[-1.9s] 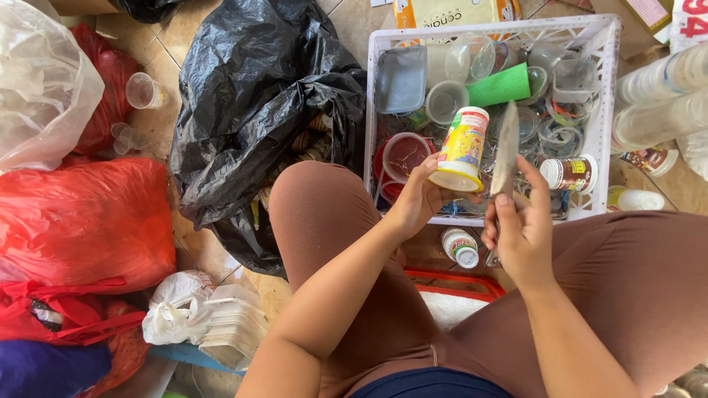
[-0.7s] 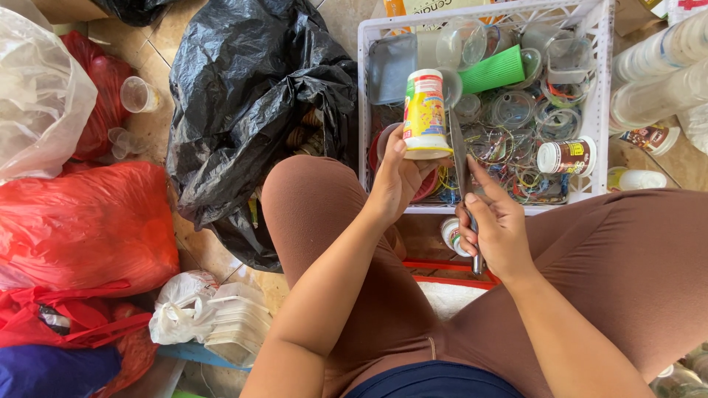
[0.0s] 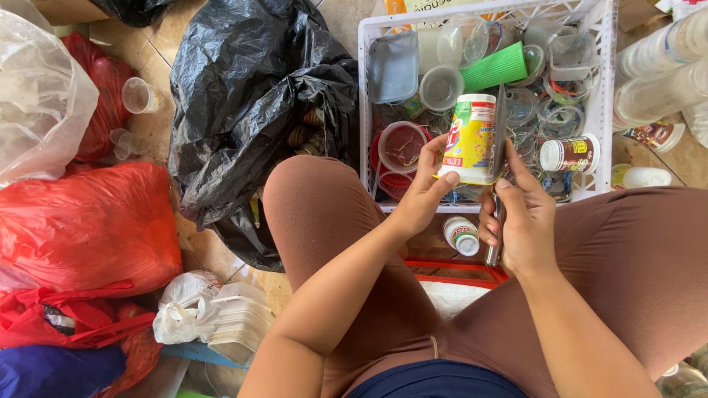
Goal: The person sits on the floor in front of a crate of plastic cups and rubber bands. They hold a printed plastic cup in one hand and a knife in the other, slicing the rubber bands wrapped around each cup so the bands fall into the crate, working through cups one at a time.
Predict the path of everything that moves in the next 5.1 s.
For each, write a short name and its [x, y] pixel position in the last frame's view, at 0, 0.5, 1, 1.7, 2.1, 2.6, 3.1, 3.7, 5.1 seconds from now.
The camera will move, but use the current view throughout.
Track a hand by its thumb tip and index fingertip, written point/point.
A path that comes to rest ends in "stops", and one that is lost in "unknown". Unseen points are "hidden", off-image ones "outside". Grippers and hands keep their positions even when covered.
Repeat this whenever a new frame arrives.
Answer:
yellow and green printed plastic cup: [470, 139] [441, 117] [427, 113] [461, 130] [463, 133] [426, 112] [457, 134] [426, 118] [449, 129]
steel knife: [497, 175] [478, 181] [473, 183] [490, 178] [490, 175] [468, 185] [484, 177] [467, 183] [480, 178]
left hand: [454, 176]/[447, 137] [425, 153]/[423, 125] [403, 141]/[408, 115] [440, 162]/[435, 130] [443, 163]/[434, 128] [419, 145]/[400, 119] [464, 173]/[431, 125] [435, 147]/[400, 119] [437, 162]/[414, 119]
right hand: [501, 182]/[509, 138] [482, 191]/[487, 149] [475, 192]/[477, 151] [493, 184]/[497, 142] [493, 183]/[502, 140] [470, 194]/[472, 153] [489, 183]/[495, 143] [471, 193]/[475, 151] [482, 187]/[489, 145]

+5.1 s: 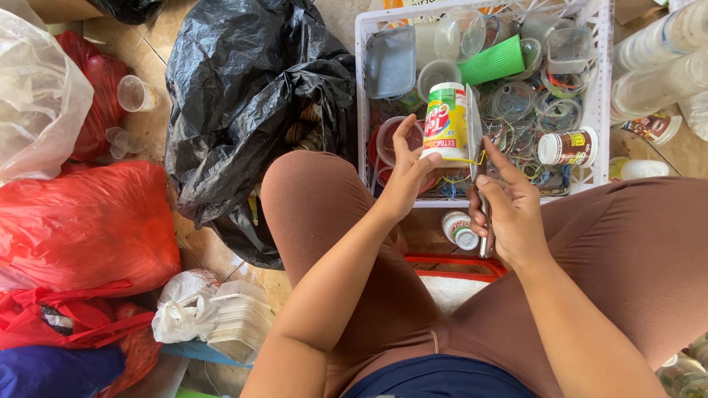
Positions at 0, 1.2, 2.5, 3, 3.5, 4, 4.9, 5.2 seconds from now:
yellow and green printed plastic cup: [447, 124] [427, 112] [430, 118] [457, 133] [434, 120] [452, 131] [429, 117] [446, 128]
left hand: [435, 156]/[412, 114] [420, 147]/[395, 110] [442, 155]/[393, 117] [472, 178]/[424, 123] [440, 151]/[406, 120] [458, 174]/[412, 119] [446, 161]/[388, 115] [461, 173]/[404, 116]
right hand: [480, 181]/[487, 139] [470, 187]/[470, 146] [474, 187]/[476, 146] [488, 180]/[495, 138] [475, 186]/[479, 145] [485, 182]/[488, 141] [475, 187]/[475, 146] [482, 183]/[483, 142]

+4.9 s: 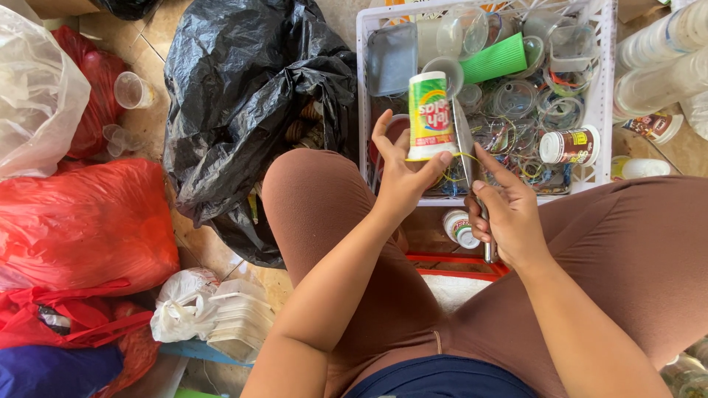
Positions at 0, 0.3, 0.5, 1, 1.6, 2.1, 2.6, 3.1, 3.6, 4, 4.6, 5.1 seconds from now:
yellow and green printed plastic cup: [430, 116] [448, 127] [455, 130] [412, 107] [413, 107] [441, 126] [423, 114] [422, 115] [438, 125] [439, 123] [445, 126] [442, 128]
steel knife: [471, 179] [479, 174] [484, 172] [464, 182] [468, 182] [479, 179] [472, 184] [473, 188] [469, 189] [475, 187] stops
left hand: [448, 159]/[389, 114] [463, 172]/[405, 114] [470, 178]/[415, 117] [417, 143]/[372, 114] [413, 145]/[379, 107] [445, 175]/[399, 109] [422, 155]/[382, 105] [407, 153]/[375, 100] [416, 157]/[389, 98] [426, 163]/[388, 97] [418, 151]/[396, 101] [422, 148]/[396, 104]
right hand: [477, 186]/[477, 145] [483, 182]/[485, 141] [487, 181]/[491, 139] [469, 191]/[466, 150] [474, 189]/[463, 187] [482, 186]/[472, 188] [478, 193]/[468, 195] [480, 194]/[471, 196] [475, 195]/[467, 198] [480, 194]/[473, 200] [481, 194]/[472, 198] [483, 194]/[473, 194]

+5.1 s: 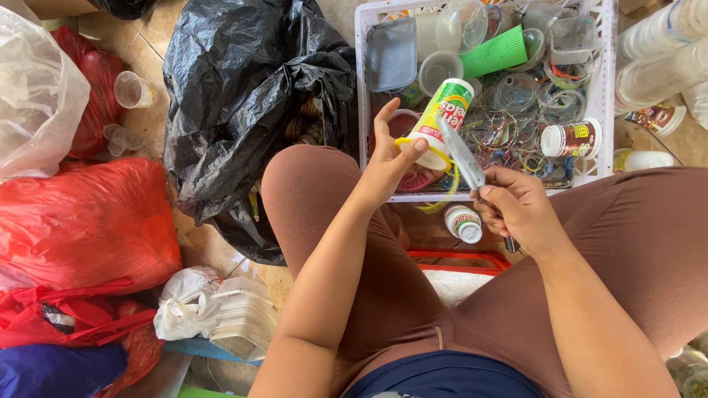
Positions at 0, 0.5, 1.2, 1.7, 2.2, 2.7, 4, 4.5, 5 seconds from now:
yellow and green printed plastic cup: [441, 123] [436, 112] [440, 111] [444, 113] [442, 107] [445, 110] [446, 113] [439, 112] [440, 110]
steel knife: [477, 182] [472, 177] [477, 175] [478, 168] [478, 171] [480, 162] [482, 159] [476, 168] [479, 168]
left hand: [421, 143]/[395, 99] [422, 150]/[395, 98] [432, 158]/[401, 100] [438, 160]/[404, 103] [444, 156]/[398, 102] [454, 157]/[400, 105] [453, 156]/[399, 106] [451, 156]/[391, 107] [442, 155]/[396, 109]
right hand: [483, 189]/[474, 189] [478, 186]/[471, 191] [482, 184]/[474, 187] [479, 174]/[472, 178] [479, 176]/[474, 182] [482, 167]/[477, 176] [486, 164]/[479, 170] [479, 173]/[472, 181] [482, 169]/[478, 180]

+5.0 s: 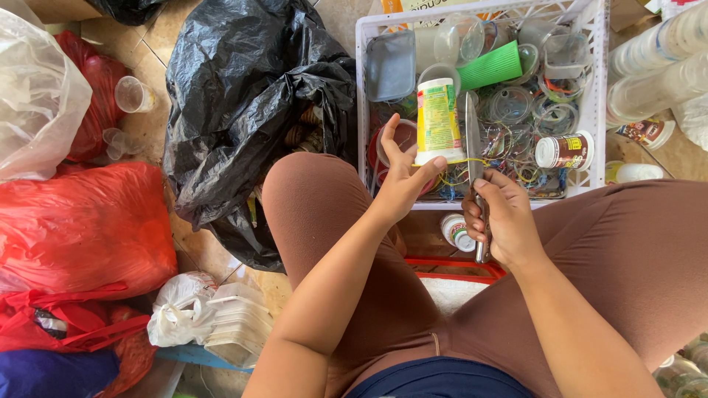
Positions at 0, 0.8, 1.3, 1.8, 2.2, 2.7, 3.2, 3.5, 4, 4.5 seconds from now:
left hand: [439, 163]/[395, 118] [443, 169]/[405, 118] [440, 160]/[391, 116] [453, 168]/[401, 118] [443, 166]/[401, 115] [440, 165]/[402, 120] [449, 168]/[402, 116] [445, 164]/[398, 119] [427, 156]/[398, 117] [421, 159]/[401, 116]

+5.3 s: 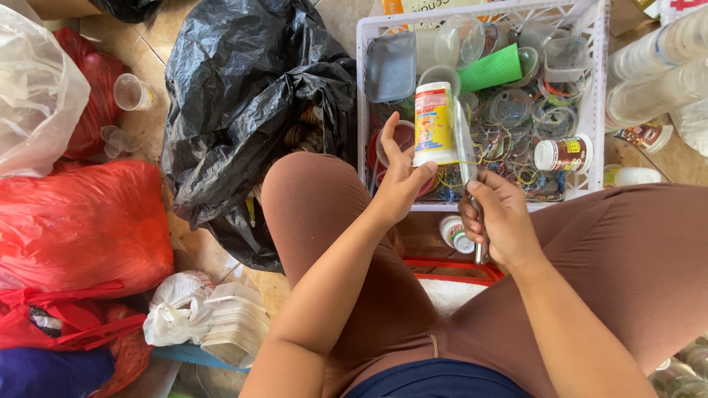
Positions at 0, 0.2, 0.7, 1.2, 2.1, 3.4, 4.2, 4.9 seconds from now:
yellow and green printed plastic cup: [435, 123] [437, 121] [440, 125] [440, 125] [441, 118] [482, 191] [469, 222] [460, 233]
steel knife: [469, 179] [472, 176] [474, 172] [471, 177] [484, 170] [542, 169] [493, 194] [520, 266]
left hand: [432, 165]/[397, 116] [438, 163]/[396, 113] [450, 170]/[400, 112] [452, 172]/[403, 112] [436, 162]/[397, 113] [461, 232]/[462, 149] [418, 158]/[411, 126] [403, 153]/[400, 123]
right hand: [473, 181]/[465, 190] [474, 177]/[471, 186] [476, 173]/[474, 185] [473, 178]/[468, 187] [488, 174]/[481, 182] [499, 173]/[526, 148] [464, 220]/[484, 192] [536, 278]/[530, 273]

